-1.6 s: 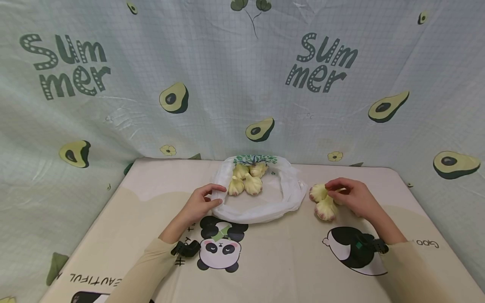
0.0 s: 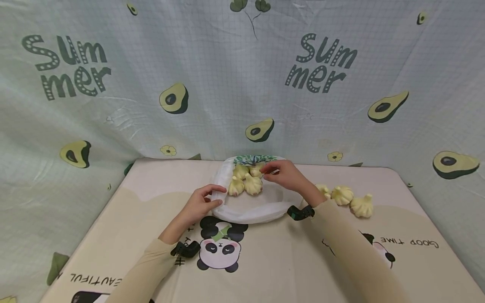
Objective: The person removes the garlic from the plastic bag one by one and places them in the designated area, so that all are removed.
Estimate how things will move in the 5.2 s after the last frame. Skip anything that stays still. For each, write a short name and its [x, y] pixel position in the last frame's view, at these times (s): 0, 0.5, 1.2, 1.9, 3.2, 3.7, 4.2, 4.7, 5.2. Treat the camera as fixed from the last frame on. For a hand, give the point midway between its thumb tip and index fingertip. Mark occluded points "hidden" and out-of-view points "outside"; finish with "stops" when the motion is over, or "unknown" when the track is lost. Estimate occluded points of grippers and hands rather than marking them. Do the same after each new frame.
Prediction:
garlic bulb: [253, 185] [253, 185] [253, 189] [253, 191] [278, 186] [311, 181] [340, 191] [351, 201] [352, 213]
right hand: [260, 174] [245, 177] [247, 184] [245, 185] [272, 177] [307, 172] [336, 178] [348, 191] [349, 202]

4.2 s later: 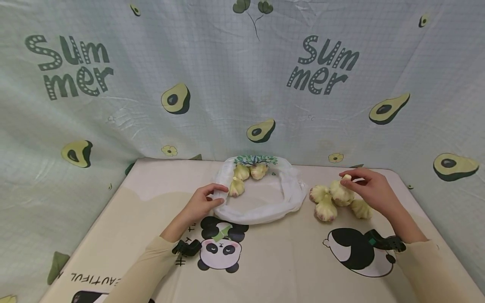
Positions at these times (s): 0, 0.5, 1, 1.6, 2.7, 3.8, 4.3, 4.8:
garlic bulb: [341, 192] [351, 202] [353, 214] [349, 217] stops
right hand: [337, 179] [349, 192] [350, 203] [345, 208] [338, 193] [272, 174] [247, 173] [233, 179]

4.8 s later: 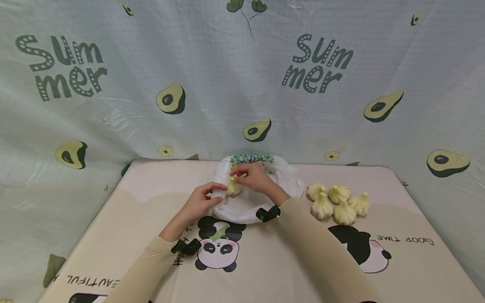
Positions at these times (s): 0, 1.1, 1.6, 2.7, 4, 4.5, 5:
garlic bulb: [233, 187] [236, 188] [243, 188] [285, 185] [304, 214] stops
right hand: [230, 178] [231, 178] [240, 176] [284, 174] [301, 205] stops

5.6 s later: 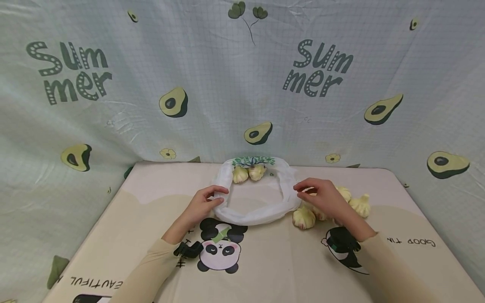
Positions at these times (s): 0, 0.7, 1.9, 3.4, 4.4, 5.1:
garlic bulb: [257, 173] [257, 173] [257, 184] [262, 188] [280, 189] [305, 196]
right hand: [293, 192] [264, 175] [249, 175] [254, 179] [276, 179] [305, 186]

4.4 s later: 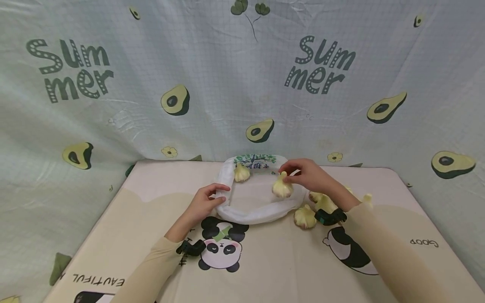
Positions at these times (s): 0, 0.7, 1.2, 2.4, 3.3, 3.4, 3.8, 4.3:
garlic bulb: [282, 187] [307, 194] [325, 209] [327, 227] [323, 232] stops
right hand: [278, 177] [307, 184] [321, 199] [324, 219] [320, 217] [320, 215] [311, 204] [285, 189]

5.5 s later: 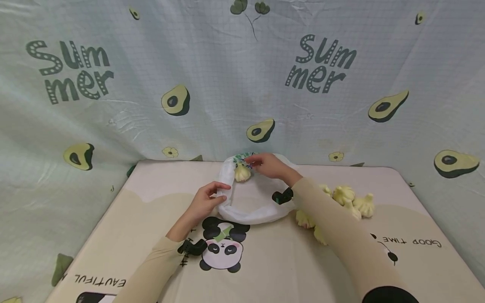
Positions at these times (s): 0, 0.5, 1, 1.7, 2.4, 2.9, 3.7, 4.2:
garlic bulb: [242, 173] [240, 173] [240, 173] [242, 176] [251, 178] [258, 182] [300, 187] [337, 202]
right hand: [247, 165] [238, 167] [238, 169] [241, 169] [251, 168] [258, 172] [302, 175] [340, 190]

